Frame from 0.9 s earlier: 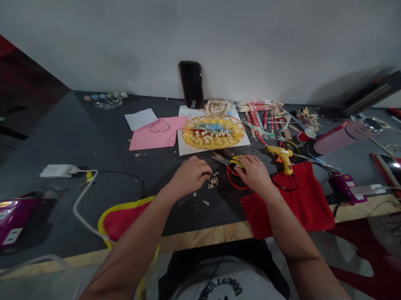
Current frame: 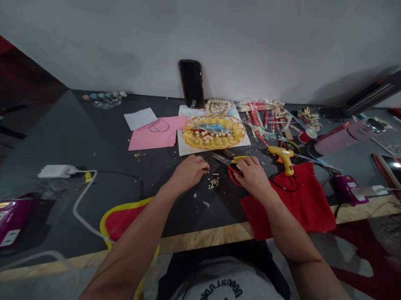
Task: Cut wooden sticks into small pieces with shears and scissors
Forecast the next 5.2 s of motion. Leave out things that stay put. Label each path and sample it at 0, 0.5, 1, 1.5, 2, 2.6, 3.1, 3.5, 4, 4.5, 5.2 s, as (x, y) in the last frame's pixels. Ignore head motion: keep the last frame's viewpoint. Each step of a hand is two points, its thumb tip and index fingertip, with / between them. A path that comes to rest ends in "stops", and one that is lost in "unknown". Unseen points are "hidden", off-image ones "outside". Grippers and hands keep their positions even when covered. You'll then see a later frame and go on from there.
scissors with red and yellow handles: (232, 165) (237, 160) (226, 168) (232, 164) (234, 166) (227, 172) (233, 165) (233, 165) (231, 166) (233, 166) (236, 161)
short thin wooden stick: (207, 171) (207, 167) (207, 163) hidden hidden hidden hidden hidden (211, 158) (213, 167) hidden
left hand: (206, 170)/(210, 171) (213, 168)/(216, 170) (212, 163)/(207, 158) (208, 165)/(210, 164) (207, 167)/(209, 169) (212, 168)/(210, 166) (210, 179)/(218, 180) (211, 180)/(218, 181) (212, 162)/(213, 158) (211, 170)/(212, 170) (205, 176)/(208, 177)
right hand: (237, 171)/(235, 164) (240, 171)/(240, 153) (222, 185)/(224, 160) (227, 177)/(230, 156) (230, 182)/(231, 158) (222, 186)/(223, 163) (228, 177)/(231, 156) (228, 176)/(230, 156) (226, 179)/(228, 158) (228, 179)/(231, 157) (231, 172)/(235, 153)

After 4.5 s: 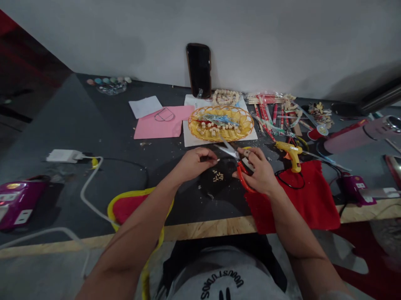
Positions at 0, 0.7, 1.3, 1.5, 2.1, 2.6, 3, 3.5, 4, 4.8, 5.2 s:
scissors with red and yellow handles: (239, 159) (242, 155) (241, 155) (241, 156) (240, 157) (239, 158) (237, 158) (237, 159) (237, 158) (233, 166) (234, 164)
left hand: (217, 163)/(217, 162) (210, 168)/(212, 169) (213, 168)/(213, 169) (213, 169)/(213, 169) (212, 169)/(211, 170) (210, 171)/(212, 170) (212, 171)/(212, 170) (213, 169)/(212, 170) (213, 168)/(212, 171) (210, 161)/(213, 161) (218, 159)/(216, 157)
right hand: (234, 173)/(238, 150) (236, 166)/(242, 146) (234, 167)/(240, 147) (234, 167)/(239, 147) (234, 168)/(239, 148) (233, 169)/(237, 149) (232, 171)/(236, 150) (232, 171)/(235, 151) (232, 170)/(236, 151) (228, 181)/(228, 156) (228, 178)/(230, 155)

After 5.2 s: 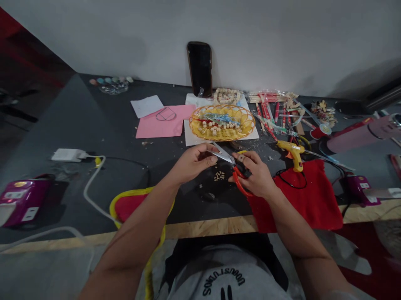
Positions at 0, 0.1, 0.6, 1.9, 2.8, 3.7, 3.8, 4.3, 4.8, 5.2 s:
short thin wooden stick: (217, 157) (217, 157) (214, 159) (219, 160) (220, 159) (220, 159) (219, 159) (219, 164) stops
left hand: (219, 158)/(217, 156) (220, 157)/(217, 155) (216, 159)/(216, 159) (222, 160)/(219, 160) (223, 158)/(220, 158) (222, 159)/(220, 157) (221, 159)/(219, 157) (222, 164)/(220, 164) (222, 167)/(220, 165) (222, 163)/(221, 163)

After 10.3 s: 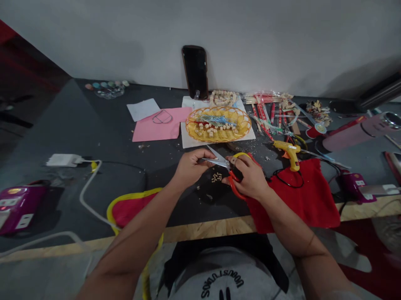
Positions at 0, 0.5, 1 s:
scissors with red and yellow handles: (230, 166) (238, 162) (242, 163)
short thin wooden stick: (214, 163) (214, 164) (204, 145)
left hand: (213, 162)/(214, 161) (211, 164)/(217, 166) (201, 150)/(204, 148)
right hand: (224, 179)/(225, 159) (230, 172)/(232, 154) (239, 175)/(239, 156)

